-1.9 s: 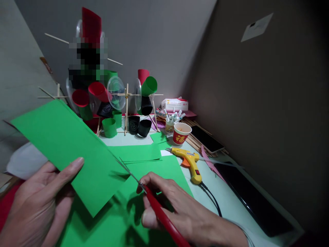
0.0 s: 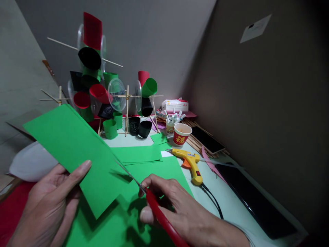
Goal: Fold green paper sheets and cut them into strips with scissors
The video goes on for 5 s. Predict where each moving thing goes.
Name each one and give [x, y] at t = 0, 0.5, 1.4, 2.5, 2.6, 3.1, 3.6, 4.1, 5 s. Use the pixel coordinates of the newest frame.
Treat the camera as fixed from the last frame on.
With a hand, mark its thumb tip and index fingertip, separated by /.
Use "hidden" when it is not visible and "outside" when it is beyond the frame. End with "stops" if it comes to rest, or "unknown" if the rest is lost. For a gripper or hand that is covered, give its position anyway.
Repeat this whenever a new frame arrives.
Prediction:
red-handled scissors: [150, 197] [151, 198] [151, 197] [150, 195] [150, 196] [150, 195] [150, 195] [153, 190] [152, 199]
folded green paper sheet: [80, 156] [81, 158] [86, 163] [98, 172] [98, 172] [101, 174] [103, 173] [101, 172] [99, 174]
left hand: [93, 163]/[87, 161] [99, 168]/[84, 170] [99, 165]/[92, 160] [103, 169]/[98, 160] [103, 171]/[98, 162] [105, 172]/[100, 161] [106, 171]/[103, 159] [103, 173]/[100, 159] [100, 172]/[98, 160]
right hand: [128, 218]/[146, 203] [133, 212]/[144, 206] [133, 211]/[148, 210] [133, 204]/[141, 200] [134, 204]/[142, 202] [136, 203]/[143, 203] [134, 209]/[142, 202] [139, 200]/[151, 196] [143, 232]/[147, 206]

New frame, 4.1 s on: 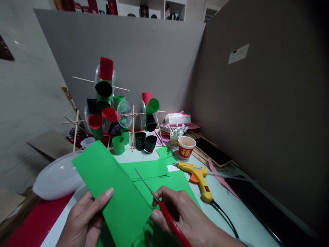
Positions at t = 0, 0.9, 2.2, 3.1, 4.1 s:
red-handled scissors: [162, 207] [161, 217] stops
folded green paper sheet: [113, 189] [111, 191] [124, 198] [120, 200] [123, 203]
left hand: [115, 190]/[111, 176] [112, 189]/[109, 177] [123, 199]/[117, 181] [121, 192]/[118, 182] [123, 193]/[120, 183]
right hand: [149, 218]/[159, 214] outside/[157, 224] [159, 236]/[155, 219] [164, 232]/[152, 219] [158, 216]/[154, 222]

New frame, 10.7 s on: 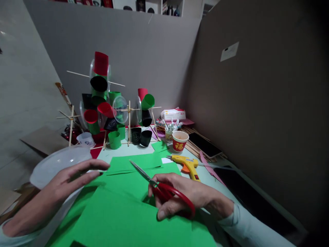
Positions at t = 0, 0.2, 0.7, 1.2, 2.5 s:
red-handled scissors: [162, 189] [164, 199] [176, 160] [167, 168] [154, 196]
folded green paper sheet: [139, 218] [158, 237] [130, 178] [134, 185] [96, 163]
right hand: [158, 231]/[152, 200] outside/[152, 210] [168, 151]/[165, 155] [151, 175]/[160, 162] [164, 192]/[143, 217]

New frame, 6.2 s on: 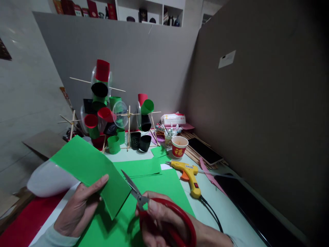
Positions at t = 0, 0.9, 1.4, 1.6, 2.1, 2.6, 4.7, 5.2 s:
red-handled scissors: [149, 207] [149, 208] [151, 208] [151, 207] [151, 206] [152, 204] [158, 187] [150, 205]
folded green paper sheet: hidden [102, 180] [106, 183] [108, 186] [110, 189] [114, 191] hidden [85, 166]
right hand: [150, 197]/[138, 220] [150, 195]/[139, 205] [147, 197]/[135, 201] [150, 196]/[134, 204] [150, 197]/[135, 193] [151, 195]/[133, 191] [147, 190]/[147, 194] [157, 200]/[142, 214]

